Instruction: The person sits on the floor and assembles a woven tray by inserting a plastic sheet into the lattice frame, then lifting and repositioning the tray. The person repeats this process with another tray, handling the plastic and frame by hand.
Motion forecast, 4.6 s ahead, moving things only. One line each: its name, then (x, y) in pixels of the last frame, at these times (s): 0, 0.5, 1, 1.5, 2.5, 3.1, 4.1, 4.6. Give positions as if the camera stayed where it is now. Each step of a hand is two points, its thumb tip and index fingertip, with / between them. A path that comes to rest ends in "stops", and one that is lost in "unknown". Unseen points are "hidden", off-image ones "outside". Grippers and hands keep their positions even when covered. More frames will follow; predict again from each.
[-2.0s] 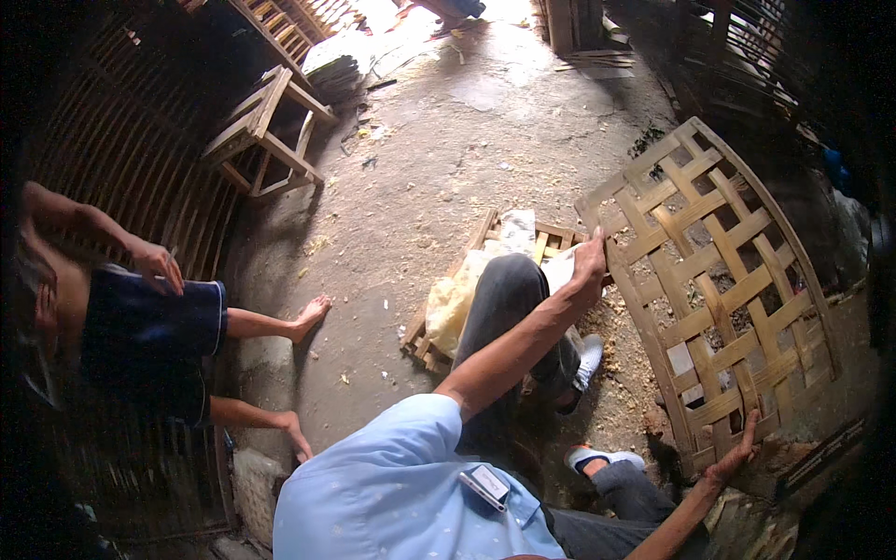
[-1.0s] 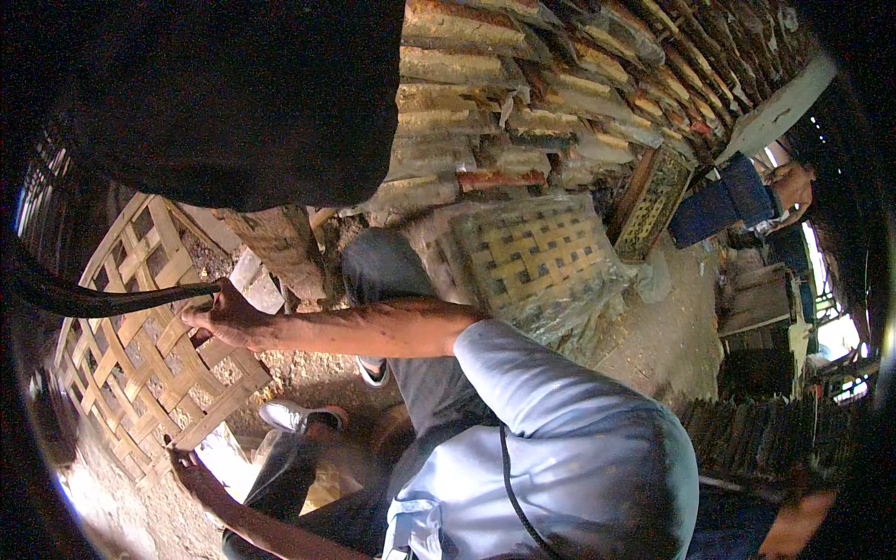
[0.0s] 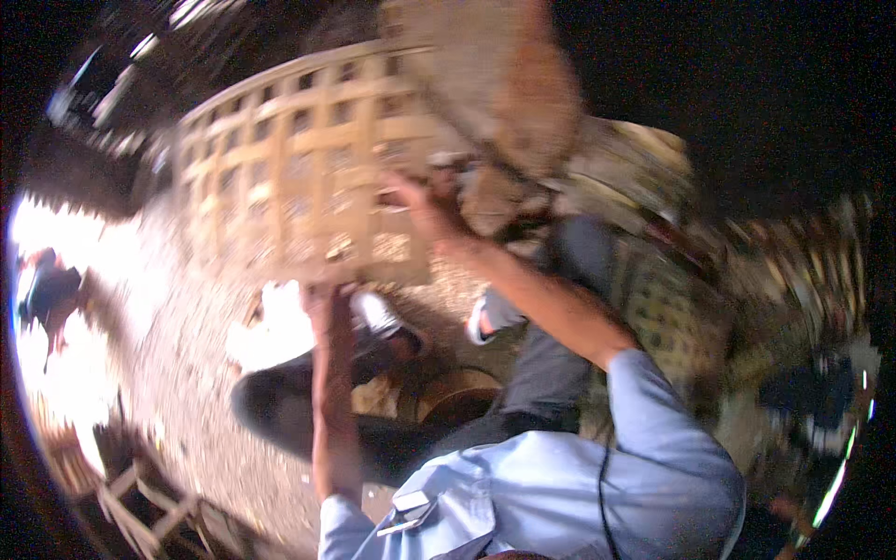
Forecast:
woven bamboo lattice tray: (305, 165) (304, 173) (296, 185) (306, 188) (330, 201) (312, 202) (315, 171) (305, 164)
left hand: (342, 268)/(335, 263) (298, 269)/(301, 265) (225, 299)/(227, 292) (210, 323)/(221, 307) (267, 264)/(217, 258) (266, 279)/(255, 290) (352, 259)/(352, 254) (332, 258)/(349, 252)
right hand: (388, 174)/(384, 172) (407, 172)/(404, 165) (443, 163)/(445, 152) (468, 163)/(465, 156) (446, 207)/(444, 197) (429, 184)/(420, 136) (430, 169)/(424, 181) (441, 158)/(437, 174)

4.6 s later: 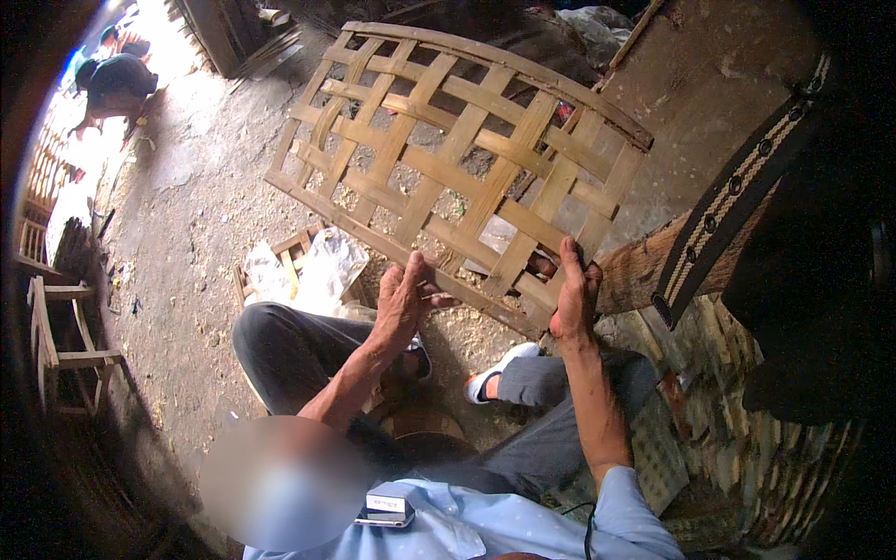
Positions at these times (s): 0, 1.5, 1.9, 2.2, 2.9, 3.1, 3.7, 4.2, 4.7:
woven bamboo lattice tray: (451, 161) (387, 165) (401, 147) (348, 169) (313, 293) (326, 203) (398, 275) (670, 424) (612, 467)
left hand: (418, 258)/(432, 261) (313, 249)/(315, 200) (328, 228)/(339, 209) (301, 232)/(311, 221) (342, 277)/(347, 259) (349, 233)/(355, 215) (385, 223)/(396, 209) (558, 337)/(564, 308) (612, 468)/(628, 457)
right hand: (569, 240)/(555, 249) (503, 234)/(496, 219) (517, 189)/(513, 177) (408, 267)/(412, 249) (356, 393)/(359, 370) (409, 361)/(410, 338) (548, 476)/(553, 451) (694, 525)/(710, 509) outside

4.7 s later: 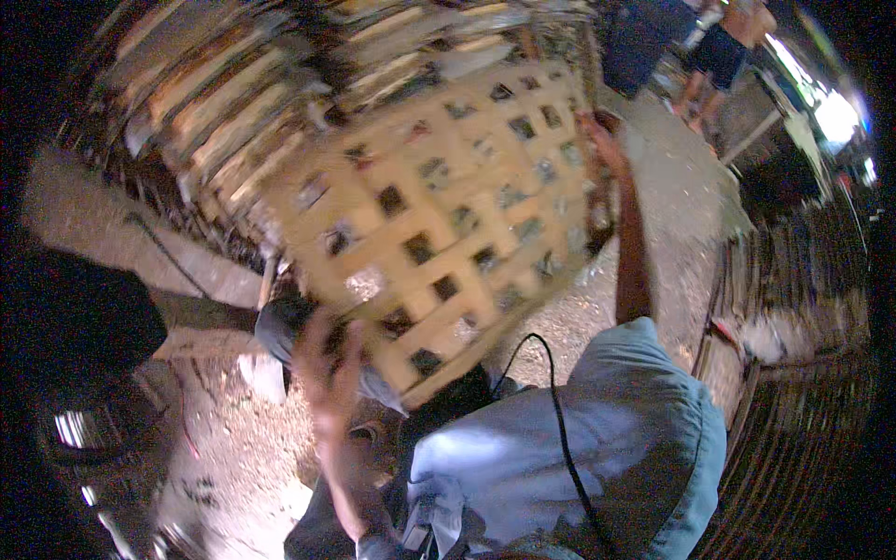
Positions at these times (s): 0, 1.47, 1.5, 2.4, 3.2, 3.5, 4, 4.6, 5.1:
woven bamboo lattice tray: (441, 224) (414, 218) stops
translucent yellowish plastic sheet: hidden (393, 550) (396, 546) (284, 542) (211, 451) (220, 477) (234, 488) (232, 492) (242, 497)
left hand: (344, 336)/(330, 318) (424, 539)/(430, 540) (423, 534)/(430, 537) (255, 551)/(258, 548) (216, 515)/(218, 513) (203, 495)/(197, 488) (198, 516)/(195, 513) (195, 506)/(194, 503) (200, 497)/(194, 491)
right hand: (572, 112)/(565, 110) (252, 285)/(245, 283) (248, 306)/(243, 304) (234, 476)/(211, 473) (155, 410)/(171, 399) (198, 466)/(163, 456) (208, 452)/(195, 430) (192, 483)/(189, 475) (177, 470)/(178, 468)

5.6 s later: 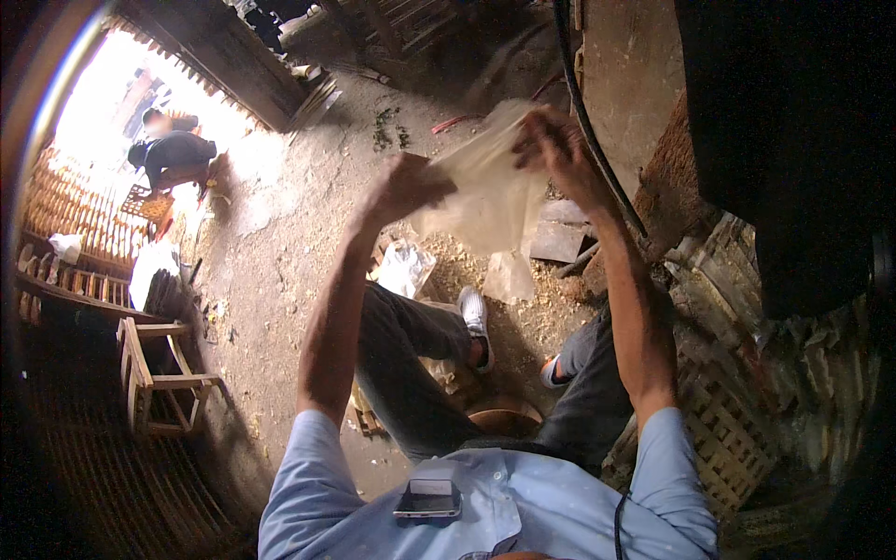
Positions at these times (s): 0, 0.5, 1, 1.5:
translucent yellowish plastic sheet: (490, 196) (457, 157) stops
left hand: (441, 189)/(430, 178) (383, 132)/(384, 128) (377, 121)/(386, 123) (364, 127)/(374, 124)
right hand: (524, 130)/(514, 136) (557, 104)/(554, 113) (567, 105)/(556, 119) (560, 100)/(546, 117)

